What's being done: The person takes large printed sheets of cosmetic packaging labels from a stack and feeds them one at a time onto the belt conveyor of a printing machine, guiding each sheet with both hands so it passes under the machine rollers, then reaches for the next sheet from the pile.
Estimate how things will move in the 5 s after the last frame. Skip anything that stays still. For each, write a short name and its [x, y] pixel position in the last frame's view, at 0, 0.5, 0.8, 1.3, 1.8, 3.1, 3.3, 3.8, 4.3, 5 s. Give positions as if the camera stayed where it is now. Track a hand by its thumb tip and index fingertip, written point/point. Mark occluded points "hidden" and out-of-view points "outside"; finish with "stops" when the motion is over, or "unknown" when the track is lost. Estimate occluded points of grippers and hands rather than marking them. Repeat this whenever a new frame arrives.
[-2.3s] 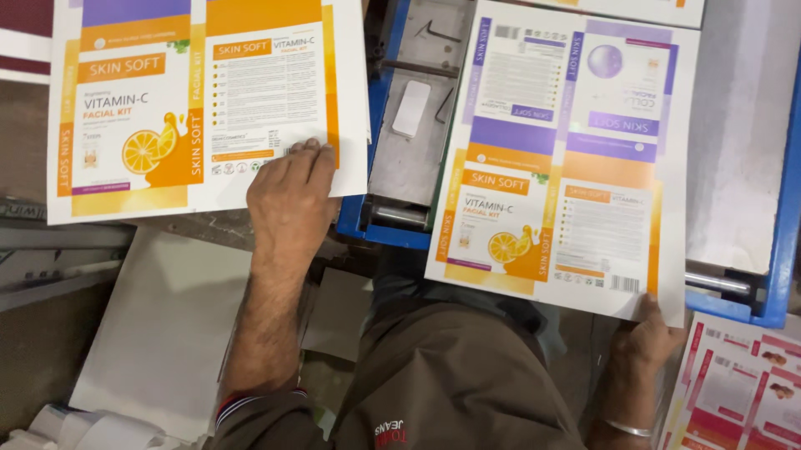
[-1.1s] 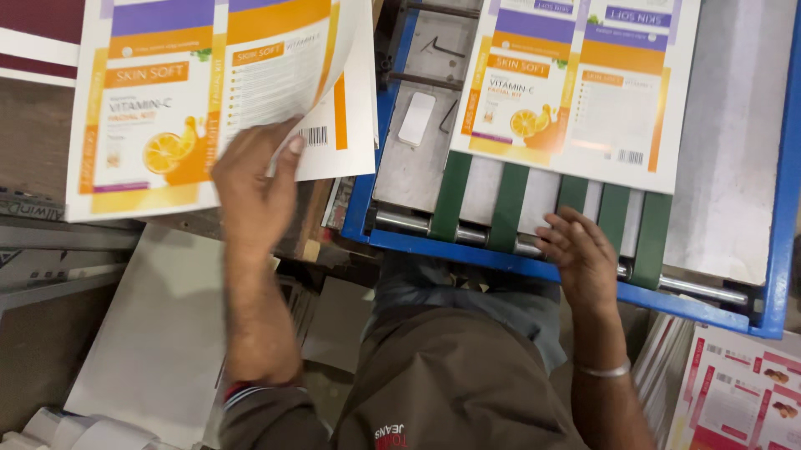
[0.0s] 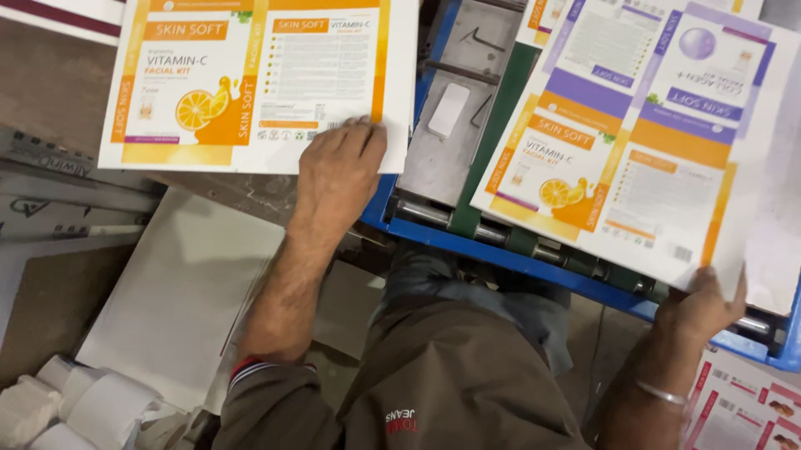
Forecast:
orange and purple printed sheet: [632, 131] [624, 139] [642, 96] [698, 42] [698, 42] [698, 42] [698, 42] hidden hidden hidden
orange and purple printed sheet: [257, 63] [257, 63] [257, 63] [318, 10] [326, 40] [603, 169] [619, 139] [635, 58] stops
orange and purple printed sheet: hidden hidden hidden [252, 41] [252, 41] [252, 41] [252, 41] [252, 35] [244, 40] [561, 96]
left hand: [368, 156]/[378, 130] [370, 163]/[376, 133] [369, 161]/[377, 131] [326, 134]/[330, 96] [385, 172]/[398, 131] [365, 174]/[368, 146] [361, 169]/[369, 145] [351, 176]/[355, 134] [318, 145]/[325, 109] [401, 193]/[387, 149]
right hand: [708, 263]/[743, 243] [679, 288]/[699, 267] [686, 231]/[703, 218] [619, 245]/[608, 233] [546, 225]/[533, 202] [660, 304]/[685, 287] [676, 265]/[697, 247] [626, 227]/[609, 216] [585, 227]/[568, 209] [661, 224]/[675, 204]

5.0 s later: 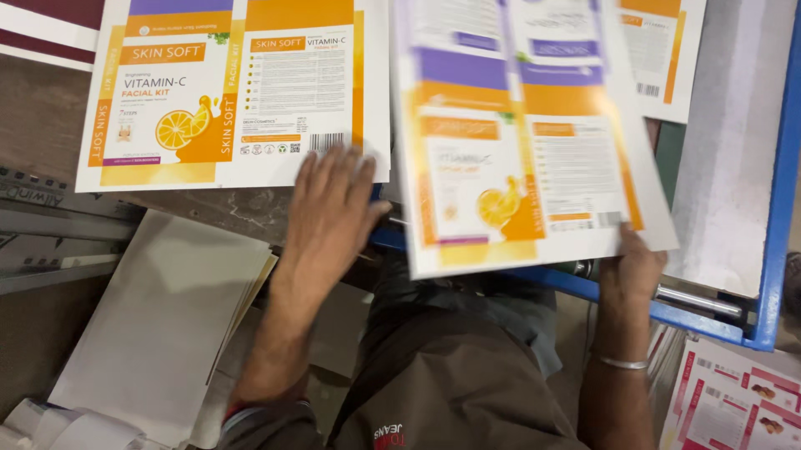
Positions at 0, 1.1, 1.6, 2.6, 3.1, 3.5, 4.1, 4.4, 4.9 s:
orange and purple printed sheet: [526, 106] [586, 125] [617, 12] [617, 12] [617, 12] [617, 12] hidden hidden hidden
orange and purple printed sheet: [238, 72] [238, 72] [238, 72] [551, 99] [584, 164] [599, 137] [634, 33] stops
orange and purple printed sheet: hidden hidden hidden [232, 56] [232, 56] [232, 56] [232, 56] [223, 50] [407, 87]
left hand: [384, 204]/[369, 162] [340, 180]/[348, 154] [345, 190]/[352, 156] [375, 183]/[363, 137] [346, 167]/[353, 146] [341, 172]/[351, 147] [348, 172]/[354, 144] [311, 152]/[320, 113] [475, 259]/[464, 198]
right hand: [627, 219]/[638, 200] [656, 234]/[671, 228] [606, 220]/[593, 211] [650, 227]/[659, 213] [655, 299]/[666, 284] [660, 276]/[671, 267] [612, 226]/[598, 216] [582, 236]/[568, 222] [542, 218]/[528, 207]

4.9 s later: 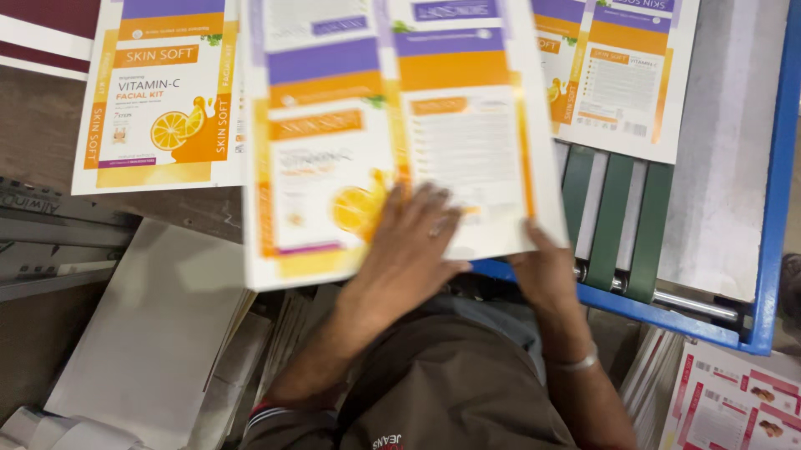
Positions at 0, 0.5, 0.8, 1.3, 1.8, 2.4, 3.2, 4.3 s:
orange and purple printed sheet: [398, 106] [590, 126] [572, 166] [576, 134] [591, 62] [591, 62] [591, 62] hidden
orange and purple printed sheet: [169, 87] [169, 87] [169, 87] [169, 87] [169, 87] [310, 73] [579, 127] [560, 97]
left hand: [464, 266]/[454, 208] [343, 165]/[349, 137] [338, 173]/[346, 153] [344, 169]/[348, 148] [346, 185]/[350, 151] [391, 200]/[403, 157] [333, 168]/[338, 137] [323, 161]/[331, 140]
right hand: [530, 225]/[516, 214] [670, 244]/[688, 227] [654, 290]/[669, 273] [653, 254]/[669, 249] [605, 219]/[594, 209] [536, 231]/[520, 211] [665, 242]/[679, 227] [598, 217]/[594, 207]

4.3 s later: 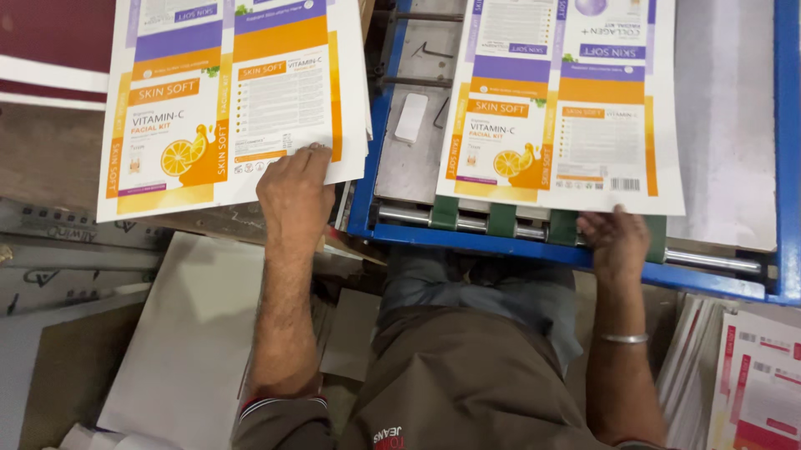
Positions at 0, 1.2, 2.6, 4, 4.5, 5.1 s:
orange and purple printed sheet: [561, 72] [567, 47] hidden hidden hidden hidden
orange and purple printed sheet: [232, 77] [331, 95] [558, 79] outside outside hidden
orange and purple printed sheet: hidden [141, 102] [141, 102] [464, 46] [567, 62] [579, 24]
left hand: [324, 164]/[328, 141] [439, 219]/[442, 180] [320, 166]/[325, 145] [379, 167]/[357, 132] [336, 156]/[341, 136] [338, 176]/[341, 141]
right hand: [619, 192]/[613, 183] [490, 217]/[472, 193] [663, 173]/[684, 171] [627, 162]/[633, 138] [685, 217]/[703, 198] [690, 189]/[703, 187]

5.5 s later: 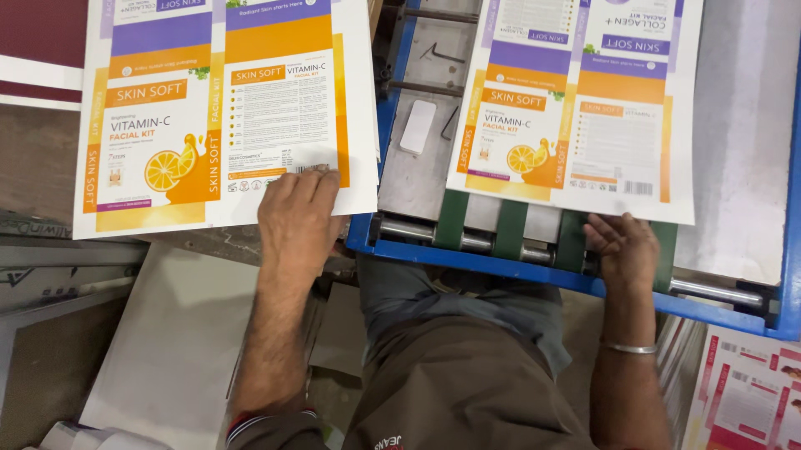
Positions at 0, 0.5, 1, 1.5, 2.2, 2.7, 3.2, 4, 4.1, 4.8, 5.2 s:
orange and purple printed sheet: [576, 75] [530, 66] [530, 66] [530, 66] hidden hidden hidden hidden hidden hidden hidden
orange and purple printed sheet: [223, 85] [213, 106] [415, 101] [571, 123] [563, 117] [544, 99] [544, 99] [544, 99] [544, 99] hidden hidden
orange and purple printed sheet: hidden [166, 143] [166, 143] [166, 143] [166, 143] [186, 144] [325, 149] [581, 133] [567, 145] [574, 119] [579, 74]
left hand: [337, 213]/[335, 175] [314, 174]/[313, 149] [426, 239]/[409, 194] [321, 192]/[327, 166] [326, 205]/[331, 171] [314, 198]/[320, 162] [484, 272]/[476, 216] [326, 190]/[331, 164] [325, 194]/[331, 165] [323, 189]/[328, 167] [324, 199]/[330, 166]
right hand: [630, 203]/[618, 199] [567, 219]/[553, 205] [570, 197]/[566, 178] [676, 235]/[696, 221] [669, 233]/[681, 220] [592, 227]/[579, 217] [517, 217]/[505, 197] [679, 243]/[701, 222] [670, 265]/[686, 246] [670, 235]/[688, 225] [609, 227]/[597, 217]

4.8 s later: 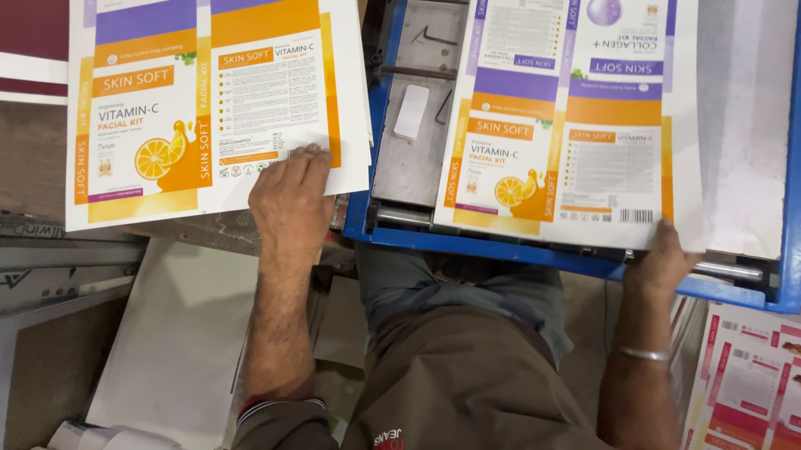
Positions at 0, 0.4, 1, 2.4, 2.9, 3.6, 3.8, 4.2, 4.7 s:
orange and purple printed sheet: [569, 98] [574, 51] [574, 51] hidden hidden hidden hidden hidden hidden
orange and purple printed sheet: [213, 77] [213, 77] [310, 91] [569, 138] [582, 62] [597, 20] [597, 20] [597, 20] hidden
orange and purple printed sheet: hidden hidden [210, 72] [210, 72] [210, 72] [208, 67] [308, 84] [477, 106] [604, 137]
left hand: [321, 177]/[325, 155] [322, 188]/[327, 153] [425, 215]/[425, 163] [321, 170]/[329, 144] [322, 177]/[327, 152] [312, 157]/[312, 125] [443, 218]/[443, 177] [406, 213]/[382, 168] [322, 166]/[327, 144]
right hand: [667, 214]/[685, 203] [607, 209]/[594, 199] [523, 217]/[501, 195] [658, 268]/[673, 249] [664, 179]/[667, 172] [571, 220]/[557, 203] [529, 231]/[506, 206] [632, 205]/[629, 185] [704, 281]/[720, 260]

